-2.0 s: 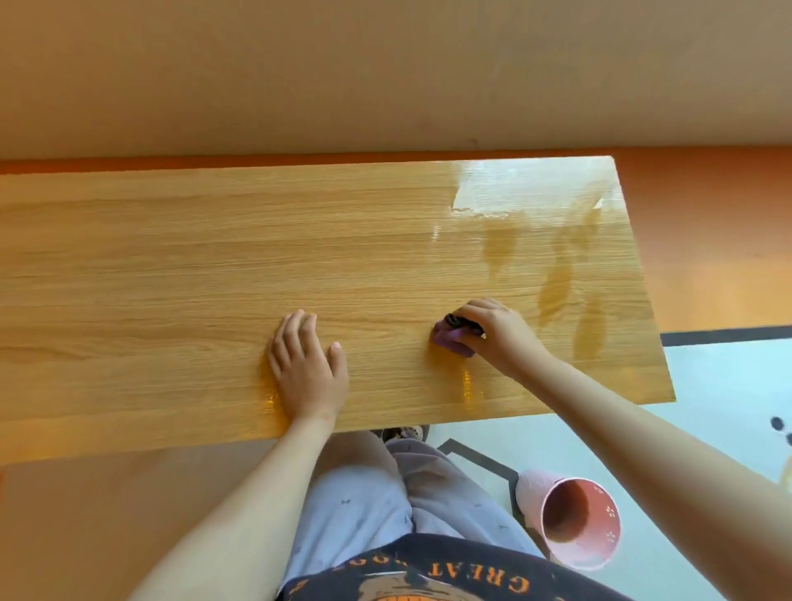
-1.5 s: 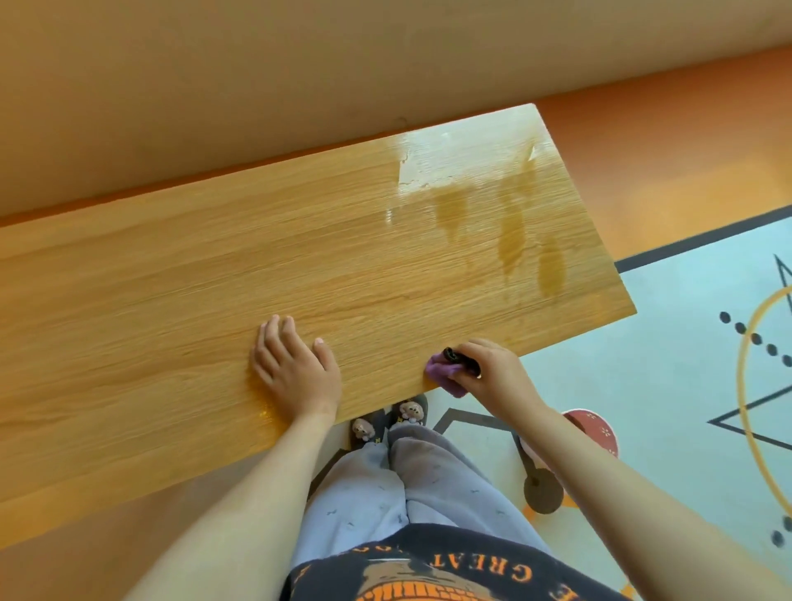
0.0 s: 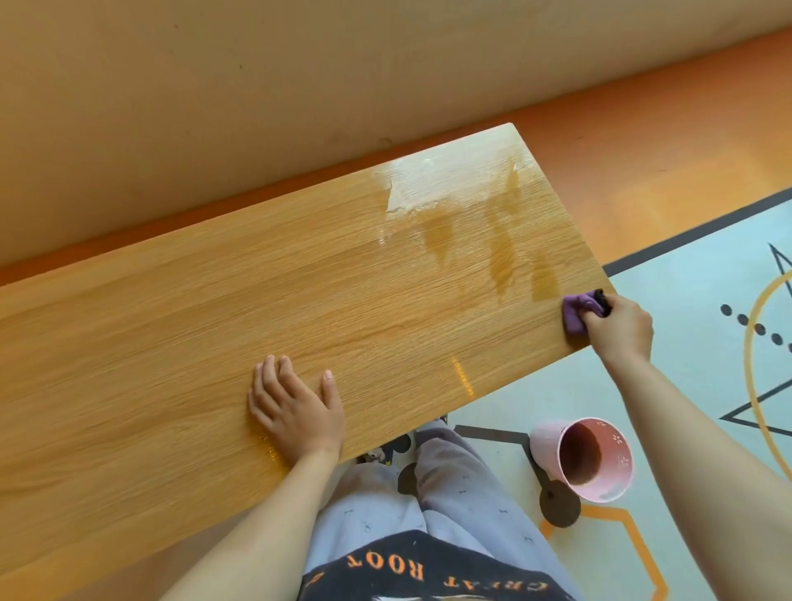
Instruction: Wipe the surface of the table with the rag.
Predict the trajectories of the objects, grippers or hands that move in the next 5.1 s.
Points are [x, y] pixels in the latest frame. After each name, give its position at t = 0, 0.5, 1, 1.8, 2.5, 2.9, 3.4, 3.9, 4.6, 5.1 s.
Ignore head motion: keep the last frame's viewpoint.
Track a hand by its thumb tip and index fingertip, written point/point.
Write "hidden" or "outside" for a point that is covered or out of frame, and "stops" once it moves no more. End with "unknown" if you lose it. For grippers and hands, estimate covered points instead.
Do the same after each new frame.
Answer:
purple rag with black trim: [580, 311] [410, 330] [555, 287] [552, 255] [472, 236] [473, 238] [503, 203] [380, 223] [489, 190] [423, 171]
left hand: [322, 374]/[282, 365] [321, 374]/[280, 366] [322, 374]/[279, 366] [368, 294]/[329, 275] stops
right hand: [588, 309]/[586, 311] [413, 327]/[415, 329] [560, 286]/[559, 289] [558, 252]/[557, 254] [475, 234]/[474, 229] [475, 238]/[477, 236] [507, 203]/[507, 204] [382, 217]/[384, 217] [492, 187]/[495, 186] [426, 167]/[428, 172]

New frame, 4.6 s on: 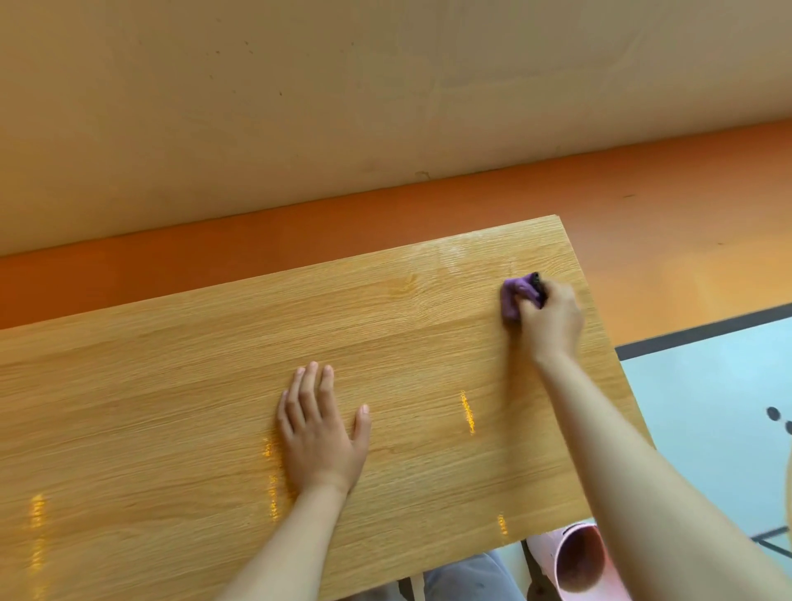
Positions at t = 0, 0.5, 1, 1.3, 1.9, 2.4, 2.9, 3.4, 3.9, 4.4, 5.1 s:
purple rag with black trim: [520, 296] [447, 266] [449, 272] [389, 261] [543, 216] [541, 280] [590, 448] [639, 510] [663, 495] [590, 334] [574, 304]
left hand: [360, 405]/[323, 373] [360, 406]/[323, 374] [359, 406]/[324, 375] [359, 407]/[324, 374] [359, 407]/[323, 377] [360, 405]/[322, 374] [361, 405]/[325, 373] [451, 451]/[430, 394] [488, 458]/[451, 414] stops
right hand: [524, 296]/[528, 293] [452, 262]/[452, 266] [454, 273]/[455, 271] [395, 258]/[396, 254] [549, 213]/[549, 207] [548, 279]/[537, 274] [591, 447]/[586, 438] [645, 512]/[642, 503] [671, 500]/[664, 489] [593, 336]/[592, 331] [576, 300]/[571, 293]

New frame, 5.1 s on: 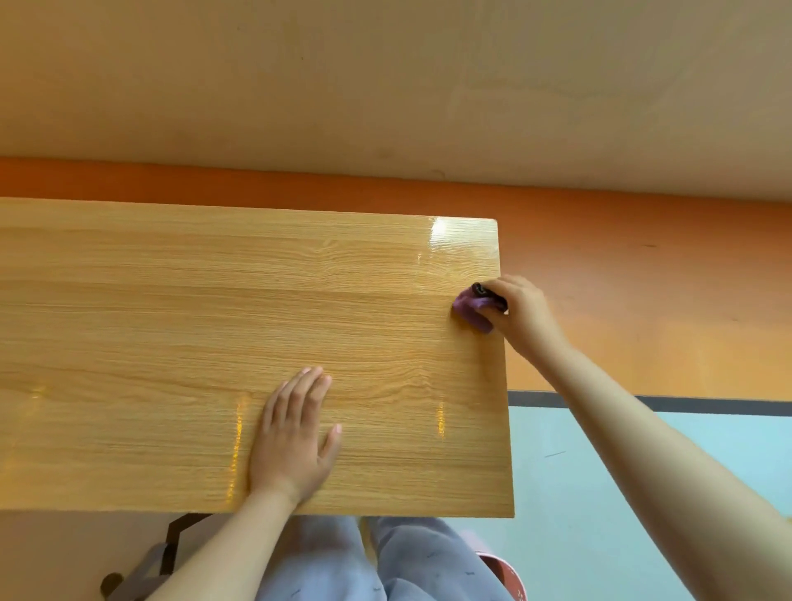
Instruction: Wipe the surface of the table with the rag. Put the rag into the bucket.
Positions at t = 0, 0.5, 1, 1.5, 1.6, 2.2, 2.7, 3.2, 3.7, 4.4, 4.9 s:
purple rag with black trim: [476, 307] [488, 214] [505, 332] [511, 490] [508, 496] [356, 471] [261, 471] [173, 489] [345, 453] [273, 470] [231, 431]
left hand: [335, 425]/[324, 379] [334, 426]/[323, 378] [335, 424]/[324, 381] [333, 435]/[324, 390] [334, 432]/[325, 387] [295, 428]/[311, 420] [174, 449]/[211, 419] [132, 469]/[160, 435] [189, 452]/[166, 394] [164, 480]/[134, 424] [129, 449]/[130, 413]
right hand: [477, 303]/[478, 296] [493, 212]/[491, 210] [514, 326]/[507, 331] [517, 486]/[515, 484] [516, 494]/[518, 496] [351, 476]/[358, 472] [240, 475]/[239, 429] [133, 496]/[153, 427] [343, 450]/[347, 442] [274, 470]/[279, 461] [225, 433]/[233, 419]

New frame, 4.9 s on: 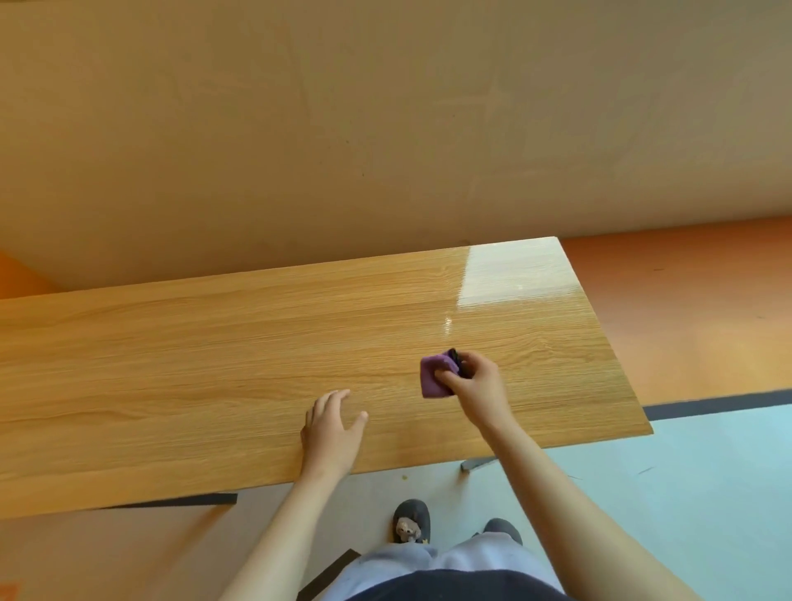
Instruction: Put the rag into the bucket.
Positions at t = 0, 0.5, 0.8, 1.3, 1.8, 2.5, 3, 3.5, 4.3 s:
purple rag with black trim: [441, 374] [528, 300] [577, 267] [556, 278] [543, 291] [542, 338] [556, 380] [695, 548] outside
left hand: [362, 408]/[350, 389] [494, 294]/[517, 267] [561, 254]/[558, 246] [546, 254]/[535, 260] [545, 290]/[544, 289] [569, 321]/[556, 300] [534, 335]/[538, 339] [720, 514]/[711, 519] outside
right hand: [438, 375]/[440, 366] [532, 294]/[518, 259] [576, 254]/[549, 237] [593, 250]/[583, 252] [573, 285]/[549, 291] [550, 324]/[552, 313] [603, 379]/[609, 368] [778, 567]/[761, 515] outside

